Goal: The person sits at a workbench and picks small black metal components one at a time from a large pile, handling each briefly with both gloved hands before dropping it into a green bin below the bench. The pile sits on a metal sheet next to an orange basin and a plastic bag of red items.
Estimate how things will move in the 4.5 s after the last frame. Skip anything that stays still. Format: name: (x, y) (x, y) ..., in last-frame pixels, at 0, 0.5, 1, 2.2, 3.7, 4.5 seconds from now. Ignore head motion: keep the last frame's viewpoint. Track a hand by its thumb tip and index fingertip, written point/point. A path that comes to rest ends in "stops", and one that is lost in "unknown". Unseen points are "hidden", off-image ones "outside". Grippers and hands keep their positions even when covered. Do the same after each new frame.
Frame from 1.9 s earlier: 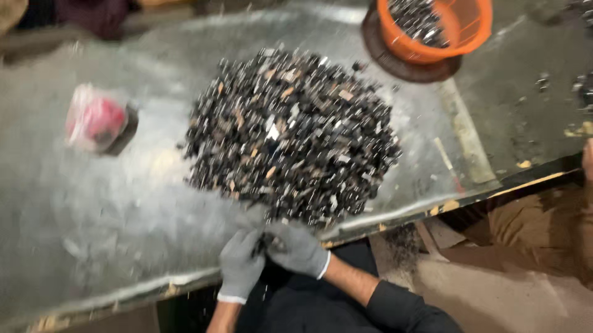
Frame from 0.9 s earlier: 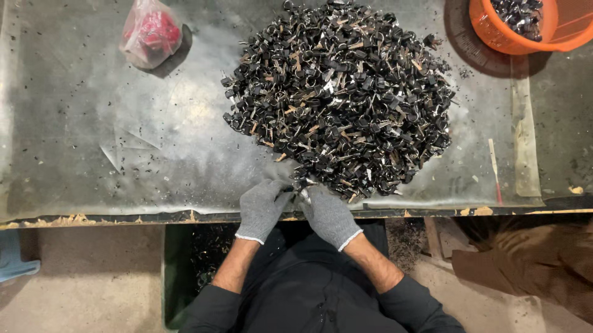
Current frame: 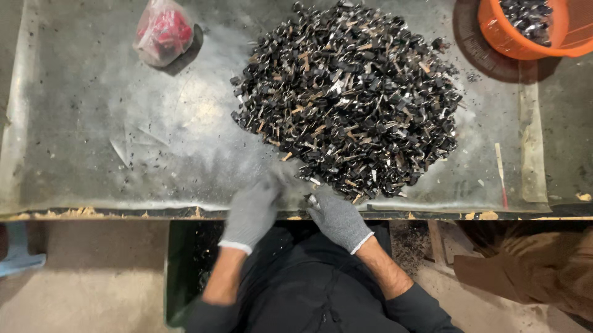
small metal pliers: (312, 200) (332, 195) (327, 200) (312, 187) hidden (306, 208)
small black metal component: hidden (309, 179) (316, 197) (305, 184) (301, 191) (297, 191)
left hand: (276, 201)/(270, 198) (320, 180)/(304, 167) (313, 207)/(310, 196) (293, 193)/(298, 186) (295, 198)/(289, 197) (286, 195)/(292, 182)
right hand: (311, 210)/(315, 197) (324, 203)/(332, 194) (319, 208)/(324, 182) (312, 194)/(315, 189) (309, 202)/(311, 197) (306, 217)/(308, 200)

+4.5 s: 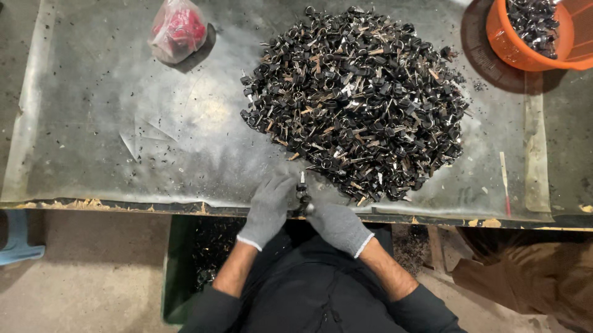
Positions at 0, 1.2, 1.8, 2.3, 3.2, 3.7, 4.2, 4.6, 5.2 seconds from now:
small metal pliers: (309, 208) (313, 189) (317, 191) (314, 188) (311, 187) (310, 189) (308, 190) (307, 192) (320, 199)
small black metal component: (302, 191) (307, 182) (309, 183) (309, 179) (309, 176) (304, 183) (301, 191) (303, 188) (308, 197)
left hand: (291, 195)/(298, 182) (300, 191)/(300, 182) (299, 193)/(301, 185) (297, 190)/(301, 183) (299, 192)/(300, 186) (292, 196)/(301, 180) (295, 198)/(293, 194) (296, 198)/(294, 198) (298, 203)/(299, 193)
right hand: (309, 217)/(312, 200) (315, 196)/(319, 185) (314, 195)/(321, 183) (316, 196)/(321, 184) (312, 195)/(320, 190) (308, 198)/(313, 193) (313, 204)/(316, 197) (309, 198)/(317, 193) (317, 210)/(323, 195)

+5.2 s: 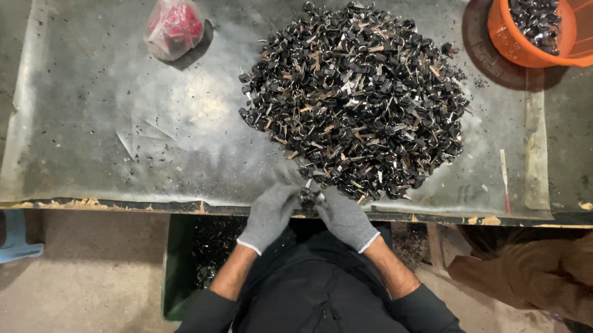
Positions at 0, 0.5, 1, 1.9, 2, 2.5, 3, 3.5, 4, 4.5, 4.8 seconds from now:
small metal pliers: (319, 198) (321, 195) (315, 194) (314, 196) (313, 196) (302, 193) (305, 190) (304, 186) (302, 188) stops
left hand: (297, 203)/(298, 192) (304, 197)/(296, 194) (262, 204)/(259, 204) (301, 190)/(295, 171) (301, 192)/(290, 177) (292, 195)/(290, 187) (292, 189)/(290, 177) (295, 189)/(296, 182) (288, 194)/(293, 175) (290, 196)/(288, 190) (291, 199)/(288, 197)
right hand: (316, 209)/(322, 194) (318, 205)/(321, 199) (313, 202)/(320, 196) (313, 207)/(322, 196) (311, 207)/(320, 196) (303, 202)/(310, 175) (308, 198)/(312, 187) (308, 194)/(313, 188) (309, 198)/(311, 191) (304, 198)/(307, 188) (310, 200)/(309, 173)

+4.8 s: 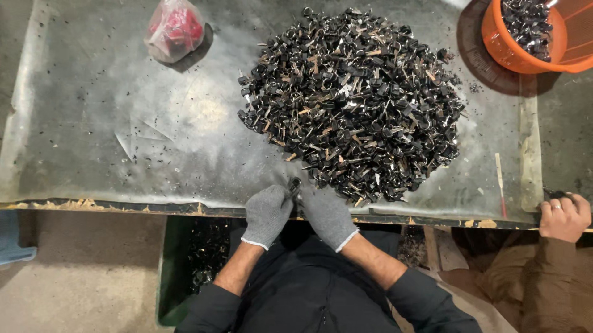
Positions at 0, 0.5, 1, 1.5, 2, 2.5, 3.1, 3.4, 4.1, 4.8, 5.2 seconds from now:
small metal pliers: (299, 193) (301, 196) (312, 192) (303, 188) (304, 188) (305, 184) (302, 187) (302, 188) (307, 200) (306, 192) hidden
small black metal component: hidden hidden hidden hidden hidden hidden hidden hidden (304, 160) (300, 176) (300, 174)
left hand: (289, 199)/(286, 197) (289, 201)/(281, 201) (295, 192)/(290, 179) (291, 191)/(290, 184) (290, 189)/(293, 177) (288, 194)/(287, 181) (290, 195)/(285, 195) (290, 193)/(284, 194) (303, 164)/(302, 152) (292, 193)/(293, 184) (291, 190)/(292, 187)
right hand: (308, 200)/(306, 174) (299, 206)/(301, 166) (311, 203)/(311, 193) (306, 194)/(311, 184) (308, 195)/(313, 189) (300, 197)/(308, 187) (301, 199)/(309, 190) stops

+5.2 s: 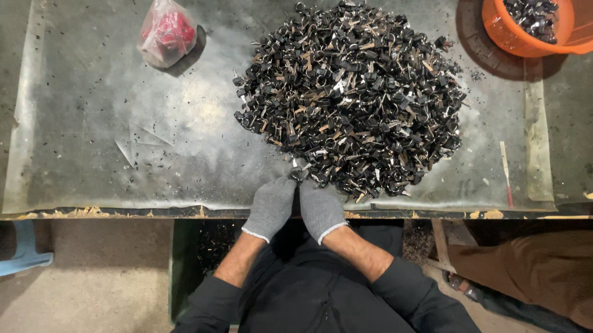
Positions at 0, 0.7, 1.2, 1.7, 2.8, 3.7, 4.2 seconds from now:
small black metal component: (297, 174) (297, 179) (294, 177) (293, 178) (292, 185) (297, 175) (291, 177)
left hand: (289, 191)/(291, 187) (290, 194)/(291, 189) (286, 193)/(288, 175) (287, 195)/(284, 184) (280, 203)/(274, 197) (293, 190)/(289, 179) (285, 192)/(286, 186)
right hand: (310, 196)/(311, 191) (307, 195)/(311, 188) (305, 196)/(309, 191) (299, 195)/(308, 188) (304, 204)/(312, 193) (302, 207)/(307, 180) (299, 194)/(304, 186)

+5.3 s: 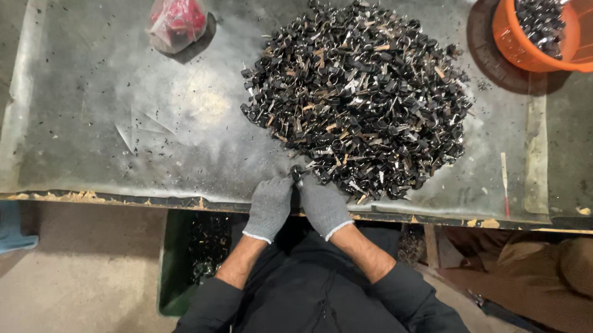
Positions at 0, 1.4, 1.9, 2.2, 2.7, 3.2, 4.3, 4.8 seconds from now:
small metal pliers: (300, 184) hidden hidden (301, 194) (286, 220) (303, 192) hidden (289, 204)
small black metal component: (296, 174) (297, 189) (296, 184) (292, 185) hidden hidden hidden hidden
small black metal component: hidden hidden hidden hidden (302, 190) (296, 174) (296, 172) (295, 177)
left hand: (287, 188)/(292, 180) (289, 197)/(282, 198) (287, 198)/(280, 199) (288, 199)/(280, 203) (299, 183)/(310, 177) (289, 188)/(291, 168) (289, 189)/(290, 184) (284, 181)/(290, 158)
right hand: (306, 191)/(311, 185) (308, 202)/(312, 193) (300, 203)/(307, 199) (301, 206)/(294, 182) (291, 228)/(294, 215) (305, 200)/(311, 188) (305, 194)/(308, 186) (294, 212)/(299, 205)

